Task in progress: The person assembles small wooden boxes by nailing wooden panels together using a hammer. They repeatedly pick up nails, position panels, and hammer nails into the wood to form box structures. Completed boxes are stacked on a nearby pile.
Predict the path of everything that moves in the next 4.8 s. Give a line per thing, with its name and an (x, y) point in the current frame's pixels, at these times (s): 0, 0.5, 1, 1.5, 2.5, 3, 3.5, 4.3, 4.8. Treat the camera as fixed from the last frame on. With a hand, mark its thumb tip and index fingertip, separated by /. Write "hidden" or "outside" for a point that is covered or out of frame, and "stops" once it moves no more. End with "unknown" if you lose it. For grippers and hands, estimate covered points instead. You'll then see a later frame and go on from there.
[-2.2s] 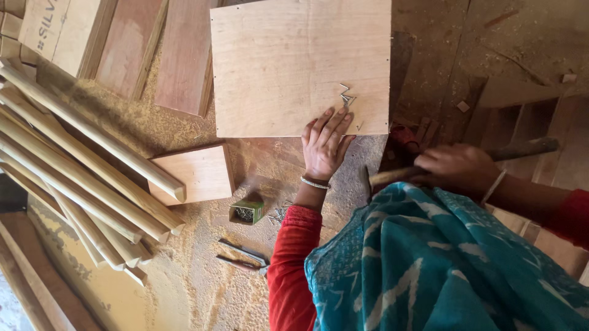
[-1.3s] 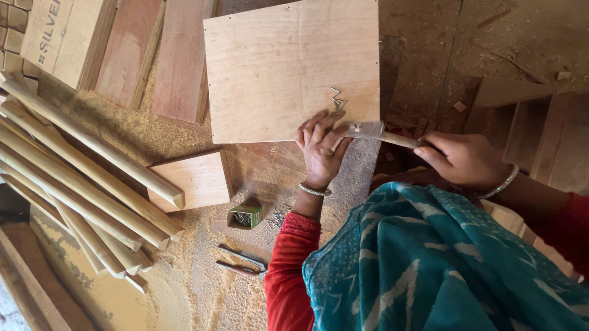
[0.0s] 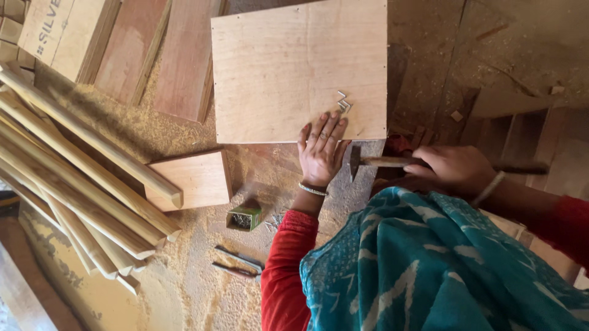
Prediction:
hammer with wooden handle: (419, 163) (419, 154) (471, 165) (403, 140) (403, 123) (364, 129) (345, 128) (350, 116) (339, 131)
small steel nail: hidden hidden hidden (327, 130) (284, 133) (290, 133) (292, 136) (299, 131) hidden
left hand: (347, 137)/(343, 117) (346, 137)/(343, 116) (344, 131)/(337, 113) (329, 126)/(322, 117) (288, 132)/(283, 129) (293, 133)/(288, 130) (294, 136)/(288, 131) (303, 137)/(284, 115) (302, 137)/(284, 115)
right hand: (413, 170)/(422, 163) (422, 159)/(423, 149) (427, 158)/(425, 147) (408, 146)/(423, 142) (414, 132)/(427, 134) (371, 136)/(384, 135) (348, 135)/(365, 129) (355, 126)/(353, 120) (348, 140)/(366, 132)

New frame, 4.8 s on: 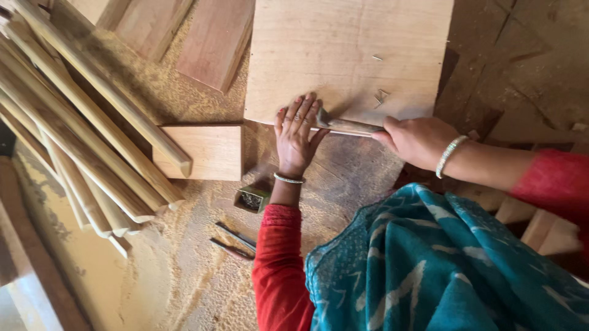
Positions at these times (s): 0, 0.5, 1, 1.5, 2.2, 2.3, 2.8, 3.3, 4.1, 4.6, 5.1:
hammer with wooden handle: (373, 130) (393, 139) (431, 138) (434, 132) (389, 124) (385, 123) (303, 127) (270, 134) (266, 139) (258, 135) (205, 153)
small steel nail: (377, 58) (377, 58) (346, 57) (255, 96) (258, 124) (257, 125) (256, 126) (251, 124) hidden hidden hidden
left hand: (331, 129)/(319, 102) (330, 131)/(317, 103) (347, 75)/(348, 66) (257, 98)/(253, 83) (267, 122)/(265, 120) (268, 121)/(265, 119) (265, 121)/(261, 119) (266, 122)/(259, 117) (293, 127)/(223, 111) (294, 122)/(223, 106) (295, 130)/(226, 117)
right hand: (381, 140)/(399, 137) (395, 142)/(414, 140) (431, 144)/(437, 151) (441, 136)/(447, 146) (416, 129)/(431, 131) (413, 128)/(430, 132) (337, 123)/(357, 128) (312, 125)/(332, 125) (312, 133)/(331, 130) (306, 129)/(323, 124) (301, 130)/(307, 121)

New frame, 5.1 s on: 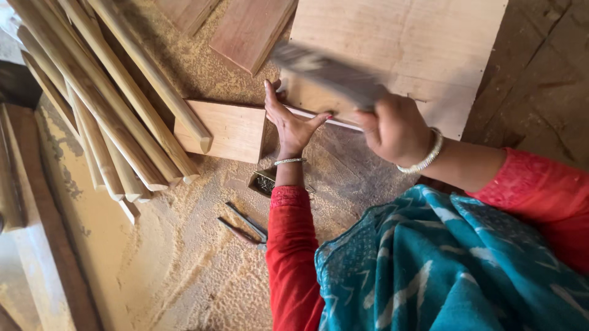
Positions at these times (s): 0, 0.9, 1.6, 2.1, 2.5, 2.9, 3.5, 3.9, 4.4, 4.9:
hammer with wooden handle: (354, 87) (412, 41) (422, 75) (422, 75) (393, 51) (352, 147) (309, 138) stops
plywood box: (391, 60) (391, 60) (391, 60) (391, 60) (391, 60) (391, 60) (404, 83) (410, 110) (372, 123) (302, 286)
small bunch of nails: (418, 101) (418, 101) (383, 177) (265, 181) (262, 179) hidden hidden hidden hidden hidden
left hand: (331, 115)/(267, 86) (324, 109)/(268, 81) (367, 161)/(378, 160) (243, 164)/(261, 162) (238, 177)/(253, 166) (245, 167)/(257, 155) (280, 125)/(275, 112) (289, 138)/(287, 128) (346, 282)/(283, 228) outside
right hand: (355, 112)/(361, 105) (402, 58)/(402, 57) (399, 185)/(388, 169) (415, 169)/(413, 165) (422, 76)/(436, 61) (398, 170)/(401, 153) (494, 107)/(497, 97) (490, 74)/(495, 37) (417, 71)/(396, 55) (313, 156)/(294, 153)

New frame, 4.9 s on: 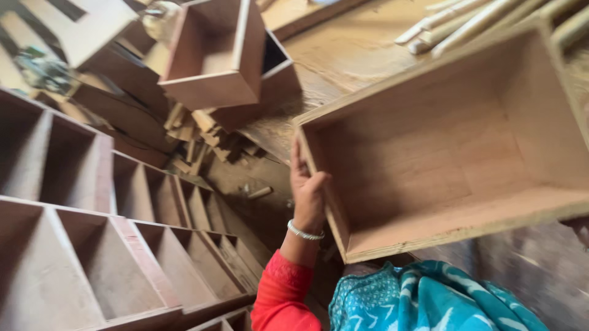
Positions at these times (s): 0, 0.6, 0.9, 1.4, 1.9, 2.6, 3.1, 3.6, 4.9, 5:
plywood box: (442, 147) (175, 0) (179, 14) (186, 11) (188, 16) (234, 33) stops
small pale wooden panel: (497, 82) (497, 82) (497, 82) (497, 82) (497, 82) (497, 82) (497, 82) (491, 74) (503, 74) (484, 94)
left hand: (326, 177)/(296, 136) (156, 58)/(111, 70) (156, 35)/(124, 54) (198, 27)/(174, 22) outside/(202, 7) outside (403, 127)/(402, 111) (516, 102)/(481, 79) (475, 79)/(483, 91) (460, 99)/(467, 108)
right hand: (570, 165)/(547, 150) (479, 126)/(472, 130) (477, 158)/(472, 165) (462, 161)/(455, 163) (455, 155)/(448, 156) (461, 201)/(477, 200) (505, 236)/(512, 234) (553, 245)/(557, 241) outside outside

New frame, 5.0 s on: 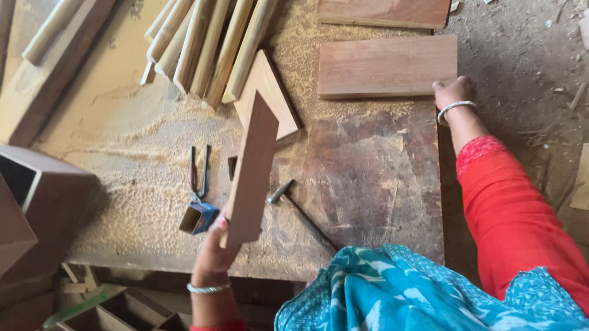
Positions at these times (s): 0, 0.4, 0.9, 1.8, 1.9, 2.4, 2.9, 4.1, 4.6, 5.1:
hammer with wooden handle: (308, 221) (308, 221) (308, 221) (308, 221) (308, 221) (318, 234) (329, 240) (467, 299) (446, 302) (416, 292)
small pale wooden panel: (251, 170) (251, 228) (241, 262) (373, 222) (368, 217) (378, 222) stops
long reddish-brown wooden panel: (387, 66) (363, 77) (372, 153) (373, 223) stops
small steel nail: hidden hidden hidden hidden hidden hidden (253, 221) (387, 249) stops
left hand: (220, 221)/(245, 199) (232, 273)/(253, 252) (231, 294)/(249, 259) (364, 240)/(345, 222) (359, 240)/(344, 222) (257, 231)/(252, 226) (260, 229)/(259, 227) (386, 251)/(387, 249) stops
right hand: (434, 85)/(460, 82) (404, 102)/(406, 111) (394, 197)/(395, 194) (400, 243)/(416, 227) (399, 245)/(415, 228) (330, 271)/(327, 246) (339, 275)/(349, 262) (450, 330)/(459, 320) (440, 329)/(447, 319) (424, 323)/(435, 321)

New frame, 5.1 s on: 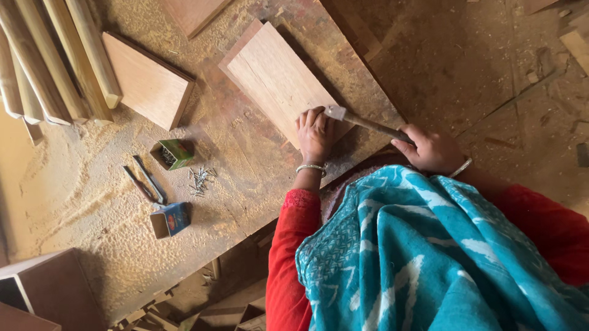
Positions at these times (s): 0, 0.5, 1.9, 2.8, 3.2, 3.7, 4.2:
hammer with wooden handle: (377, 127) (382, 132) (390, 111) (394, 119) (371, 134) (353, 142) (361, 93)
small steel nail: hidden hidden (239, 153) (304, 141) (307, 140) (310, 141) (302, 138)
left hand: (332, 117)/(328, 111) (335, 120)/(329, 111) (250, 154)/(250, 150) (305, 142)/(305, 141) (309, 143)/(307, 139) stops
right hand: (395, 144)/(405, 135) (398, 145)/(404, 133) (403, 135)/(409, 134) (408, 140)/(417, 144) (391, 148)/(397, 145) (377, 150)/(380, 139) (380, 108)/(388, 117)

